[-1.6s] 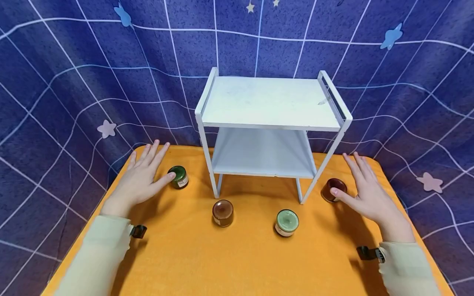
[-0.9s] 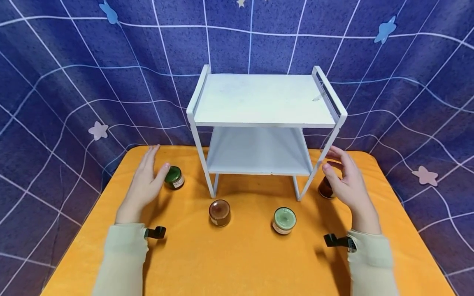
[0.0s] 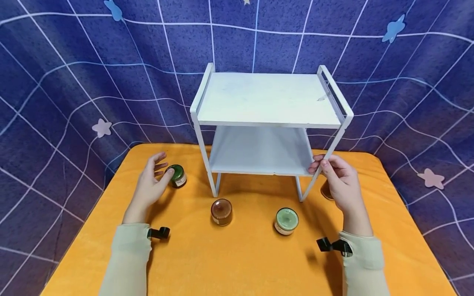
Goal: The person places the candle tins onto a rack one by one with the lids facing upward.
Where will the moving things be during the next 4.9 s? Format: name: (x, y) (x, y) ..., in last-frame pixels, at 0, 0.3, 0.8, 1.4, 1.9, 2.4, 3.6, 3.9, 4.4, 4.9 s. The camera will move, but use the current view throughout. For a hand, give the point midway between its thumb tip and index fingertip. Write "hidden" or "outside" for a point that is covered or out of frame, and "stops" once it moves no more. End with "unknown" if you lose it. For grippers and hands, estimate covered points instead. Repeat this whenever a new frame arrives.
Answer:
left hand: (163, 160) (165, 162) (168, 166) (170, 167) (170, 169) (171, 171) stops

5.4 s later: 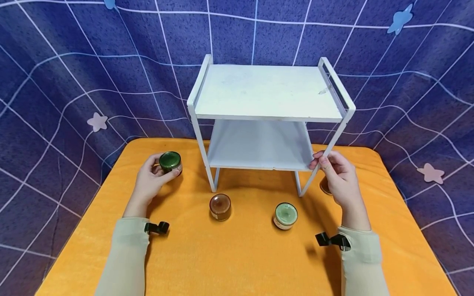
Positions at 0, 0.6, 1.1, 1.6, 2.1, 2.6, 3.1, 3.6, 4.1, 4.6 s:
dark green candle jar with black lid: (171, 164) (170, 159) (171, 157) (171, 157) (173, 158) (174, 157) (175, 156) (173, 155) (174, 147) (171, 146)
left hand: (169, 163) (167, 158) (168, 156) (168, 156) (171, 156) (172, 156) (171, 155) (171, 152) (173, 145) (168, 145)

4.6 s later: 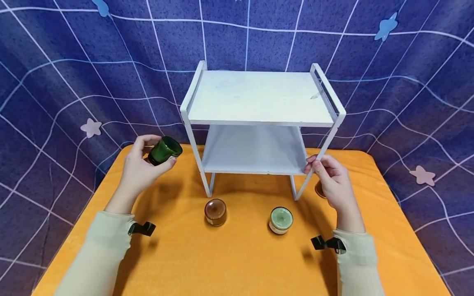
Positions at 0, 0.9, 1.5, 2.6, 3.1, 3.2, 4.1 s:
dark green candle jar with black lid: (165, 151) (159, 145) (155, 139) (152, 124) (151, 119) (152, 117) (151, 104)
left hand: (162, 150) (157, 143) (153, 137) (150, 123) (149, 116) (149, 114) (145, 98)

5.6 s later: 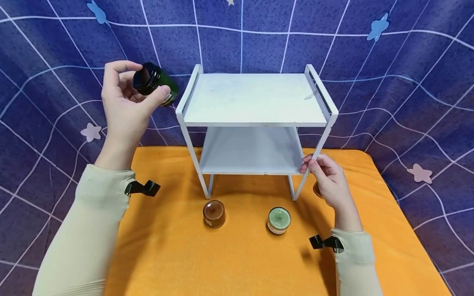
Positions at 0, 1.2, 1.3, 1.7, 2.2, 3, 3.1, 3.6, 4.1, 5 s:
dark green candle jar with black lid: (156, 84) (190, 71) (192, 72) (198, 76) (201, 82) (202, 89) stops
left hand: (149, 76) (185, 64) (187, 65) (195, 69) (199, 75) (202, 83) stops

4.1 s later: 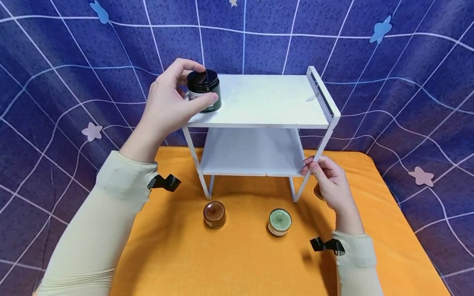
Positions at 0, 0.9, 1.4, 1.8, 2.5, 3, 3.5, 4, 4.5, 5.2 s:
left hand: (205, 83) (205, 83) (183, 76) (158, 101) (173, 163) (183, 185) (196, 200) (206, 208) (211, 209) (210, 210)

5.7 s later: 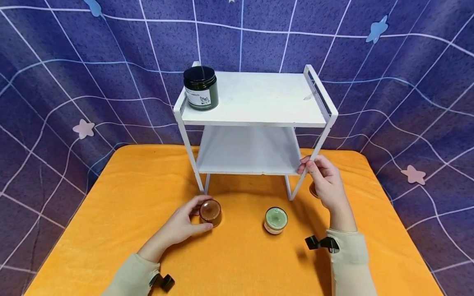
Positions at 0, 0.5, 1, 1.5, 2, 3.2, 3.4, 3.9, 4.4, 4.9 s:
amber brown candle jar: (211, 213) (211, 213) (211, 213) (211, 213) (210, 213) (203, 209) (202, 208) (200, 207) (195, 205) (187, 197)
left hand: (207, 212) (208, 213) (208, 213) (209, 212) (208, 212) (201, 208) (200, 208) (198, 208) (194, 205) (186, 198)

